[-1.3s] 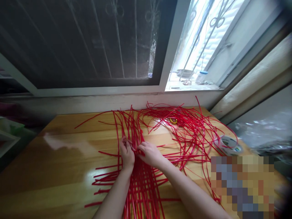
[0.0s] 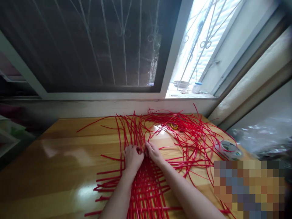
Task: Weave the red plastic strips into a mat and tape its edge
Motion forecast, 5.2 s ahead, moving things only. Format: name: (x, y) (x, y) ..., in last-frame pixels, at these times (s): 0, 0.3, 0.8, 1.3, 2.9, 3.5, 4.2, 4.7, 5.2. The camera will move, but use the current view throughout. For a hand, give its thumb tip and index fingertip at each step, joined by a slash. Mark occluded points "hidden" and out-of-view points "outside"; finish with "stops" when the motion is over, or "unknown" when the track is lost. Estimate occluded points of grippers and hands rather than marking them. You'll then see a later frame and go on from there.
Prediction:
single red plastic strip: (150, 137) (148, 140) (149, 140) (154, 146) (147, 140) (146, 138) (145, 151) (147, 148) (153, 154)
left hand: (141, 151)/(140, 149) (137, 150)/(141, 150) (134, 144)/(131, 137) (131, 143)/(132, 139) (137, 147)/(137, 146) (134, 144)/(134, 138) (119, 143)/(117, 141) (122, 142)/(122, 140) (125, 143)/(126, 137)
right hand: (146, 142)/(146, 149) (145, 141)/(146, 147) (146, 141)/(145, 147) (140, 148)/(140, 152) (143, 142)/(143, 148) (144, 141)/(142, 142) (149, 151)/(152, 152) (147, 150)/(147, 148) (134, 153)/(134, 153)

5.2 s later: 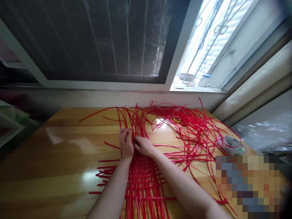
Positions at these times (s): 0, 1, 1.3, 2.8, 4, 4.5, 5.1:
left hand: (127, 134)/(128, 128) (137, 137)/(135, 136) (131, 137)/(135, 138) (133, 137)/(132, 133) (123, 132)/(118, 125) (126, 142)/(127, 133) (128, 143)/(125, 141)
right hand: (135, 144)/(135, 144) (141, 133)/(141, 140) (140, 131)/(140, 138) (137, 135)/(137, 140) (137, 136)/(135, 134) (131, 147)/(128, 142) (131, 140)/(131, 140)

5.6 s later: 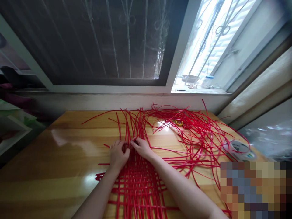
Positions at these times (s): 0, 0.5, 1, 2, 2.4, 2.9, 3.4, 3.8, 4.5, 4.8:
single red plastic strip: (152, 148) (152, 148) (150, 147) (150, 147) (149, 146) (146, 146) (145, 147) (147, 147) (143, 148) (143, 148)
left hand: (127, 147)/(127, 146) (127, 147)/(132, 145) (120, 144)/(119, 142) (120, 146)/(117, 140) (122, 146)/(125, 144) (113, 143)/(111, 134) (109, 149)/(111, 139) (130, 152)/(129, 145) (136, 168)/(132, 156) (135, 167)/(133, 156)
right hand: (131, 142)/(130, 144) (132, 140)/(131, 143) (129, 149)/(127, 143) (129, 145)/(129, 148) (129, 143)/(129, 147) (131, 145)/(129, 142) (129, 153)/(126, 151) (135, 148)/(130, 144) (145, 163)/(141, 157) (145, 163)/(141, 158)

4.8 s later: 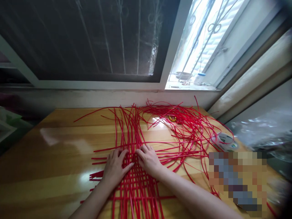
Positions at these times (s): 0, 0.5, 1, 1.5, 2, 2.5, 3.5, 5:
left hand: (130, 162)/(128, 152) (115, 154)/(116, 152) (112, 166)/(117, 154) (115, 162)/(120, 154) (116, 161)/(120, 154) (119, 157)/(123, 150) (130, 152)/(129, 148) (125, 149)/(124, 146)
right hand: (140, 158)/(136, 153) (140, 158)/(136, 151) (125, 205)/(115, 196) (124, 214)/(120, 201) (124, 213)/(119, 202) (125, 213)/(120, 199) (142, 147)/(142, 147) (234, 151)/(230, 143)

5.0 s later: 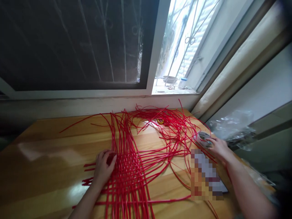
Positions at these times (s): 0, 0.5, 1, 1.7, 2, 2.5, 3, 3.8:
clear tape roll: (205, 141) (212, 138) (181, 147) (149, 156) (149, 161) (141, 178) (144, 185) (145, 185)
left hand: (115, 156)/(114, 153) (114, 157)/(114, 154) (114, 151)/(115, 146) (149, 174)/(152, 165) (150, 174)/(152, 173) (132, 161)/(132, 162) (135, 162)/(135, 168) (135, 163)/(130, 173)
right hand: (210, 146)/(208, 140) (209, 133)/(214, 123) (186, 137)/(176, 123) unknown

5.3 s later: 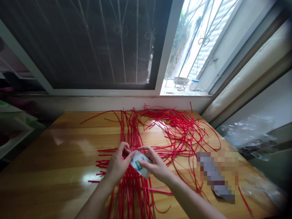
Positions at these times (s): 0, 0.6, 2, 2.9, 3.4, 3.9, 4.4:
clear tape roll: (141, 164) (139, 163) (150, 160) (147, 160) (157, 161) (168, 169) (178, 182)
left hand: (134, 151)/(130, 152) (135, 149)/(129, 143) (139, 152)/(137, 158) (128, 152)/(125, 156) (123, 157)/(120, 162) (125, 162)/(122, 167) (134, 170)/(128, 170)
right hand: (139, 163)/(139, 151) (140, 163)/(139, 152) (154, 163)/(154, 148) (153, 171)/(147, 151) (163, 169)/(150, 152) (169, 175)/(155, 165) (181, 189)/(161, 166)

